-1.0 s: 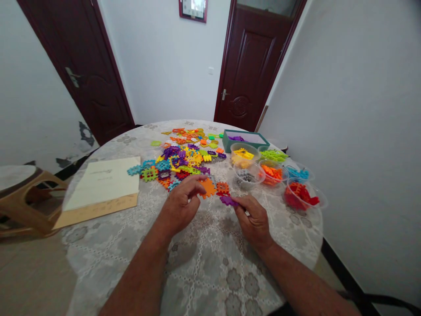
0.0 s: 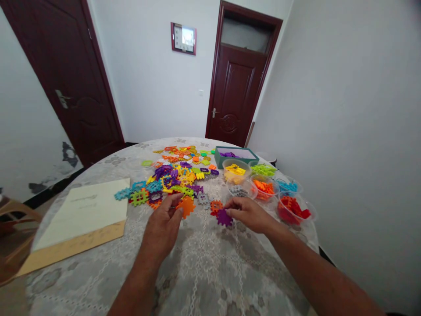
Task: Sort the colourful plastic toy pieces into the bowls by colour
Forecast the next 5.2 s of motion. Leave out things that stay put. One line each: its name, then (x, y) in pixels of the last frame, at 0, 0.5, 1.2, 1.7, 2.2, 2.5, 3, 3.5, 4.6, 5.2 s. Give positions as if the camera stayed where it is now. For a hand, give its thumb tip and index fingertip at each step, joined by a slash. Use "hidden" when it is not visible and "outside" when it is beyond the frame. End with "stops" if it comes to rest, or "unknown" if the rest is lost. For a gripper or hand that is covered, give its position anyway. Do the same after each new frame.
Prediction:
purple gear piece: (224, 217) (231, 152) hidden hidden hidden hidden hidden hidden hidden hidden
orange gear piece: (186, 207) (186, 209) (185, 209) (186, 215) (192, 221) (190, 217) (190, 224) (186, 219) hidden (186, 217)
orange square lattice piece: (216, 207) (216, 207) (215, 211) (206, 211) (198, 223) (191, 219) (191, 226) (187, 221) hidden (187, 219)
red lattice piece: (214, 213) (214, 213) (214, 213) (214, 213) (210, 219) (207, 222) (211, 215) (206, 210) (243, 189) hidden
left hand: (183, 207)/(183, 196) (181, 209)/(184, 201) (180, 212)/(185, 200) (182, 215)/(185, 202) (196, 219)/(197, 205) (185, 222)/(193, 203) (181, 229)/(194, 210) (180, 219)/(187, 198) (200, 215)/(196, 203) (185, 207)/(183, 201)
right hand: (229, 213)/(224, 212) (238, 152)/(239, 148) (217, 218)/(215, 206) (210, 221)/(206, 203) (202, 234)/(197, 213) (213, 225)/(210, 209) (216, 221)/(216, 218) (212, 218)/(211, 213) (243, 196)/(242, 191) (306, 197)/(305, 196)

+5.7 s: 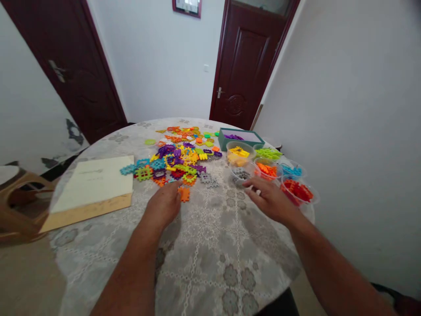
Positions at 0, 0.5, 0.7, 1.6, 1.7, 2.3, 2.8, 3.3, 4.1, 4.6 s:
orange gear piece: (184, 194) (186, 198) (188, 198) (185, 181) (187, 182) (263, 161) hidden hidden hidden hidden
orange square lattice piece: (185, 196) (187, 199) (189, 199) (186, 183) (189, 184) hidden hidden hidden hidden hidden
grey lattice piece: (206, 178) (206, 178) (206, 178) (206, 178) (206, 178) (206, 178) (206, 178) (206, 178) (195, 191) (184, 184)
grey lattice piece: (212, 183) (212, 183) (212, 183) (212, 183) (212, 183) (212, 183) (212, 183) (209, 187) (203, 197) (215, 198)
light blue round lattice piece: hidden hidden hidden hidden hidden (177, 187) (179, 187) (182, 191) (193, 203) (193, 203)
left hand: (179, 192)/(182, 183) (180, 199)/(184, 188) (184, 203)/(186, 193) (176, 186)/(179, 177) (178, 187)/(181, 177) (181, 185)/(180, 177) (179, 192)/(178, 182) (181, 200)/(183, 189) (197, 195)/(199, 188) (185, 184)/(184, 173)
right hand: (250, 191)/(244, 187) (190, 201)/(186, 191) (193, 202)/(186, 192) (199, 188)/(195, 187) (200, 186)/(196, 183) (266, 155)/(263, 152) (265, 156)/(259, 153) (204, 189)/(204, 178) (204, 188)/(201, 197) (213, 209)/(214, 200)

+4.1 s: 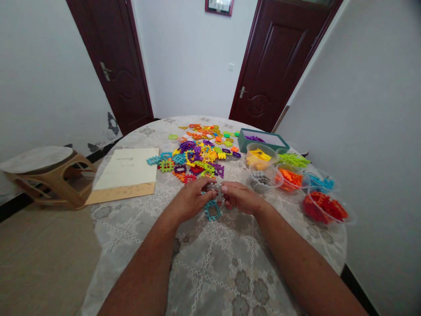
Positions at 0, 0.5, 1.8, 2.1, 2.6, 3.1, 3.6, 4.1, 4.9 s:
grey lattice piece: (212, 189) (201, 180) (211, 188) (218, 184) hidden hidden hidden hidden hidden
grey lattice piece: (220, 195) (231, 199) (212, 196) (219, 188) hidden hidden hidden hidden hidden
light blue round lattice piece: (210, 205) (210, 205) (210, 205) (210, 205) (210, 205) (210, 205) (208, 198) (207, 199) (213, 188)
light blue square frame piece: (213, 212) (213, 212) (213, 212) (213, 212) (213, 212) (213, 212) (213, 212) (213, 216) (213, 191)
left hand: (214, 192)/(217, 186) (204, 180)/(203, 170) (212, 190)/(214, 173) (213, 190)/(213, 174) (210, 193)/(212, 184) (207, 194)/(210, 185) (201, 199)/(207, 189) (204, 208)/(205, 198) (203, 192)/(210, 189)
right hand: (222, 187)/(218, 195) (228, 209)/(230, 200) (215, 192)/(216, 186) (227, 185)/(226, 176) (262, 169)/(263, 166) (252, 178)/(251, 177) (237, 181)/(234, 179) (215, 214)/(217, 208) (213, 191)/(212, 188)

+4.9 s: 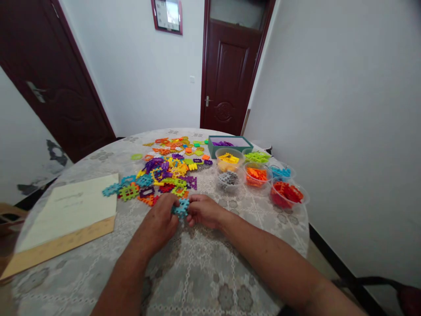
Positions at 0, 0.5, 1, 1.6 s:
light blue round lattice piece: (182, 207) (175, 207) (132, 202) (124, 205)
light blue square frame piece: (182, 211) (181, 211) (151, 198) (145, 201)
left hand: (172, 214)/(179, 209) (174, 209)/(178, 202) (149, 197)/(147, 195) (140, 198)/(135, 193)
right hand: (183, 210)/(183, 206) (184, 209)/(183, 203) (194, 203)/(190, 195) (191, 190)/(186, 180)

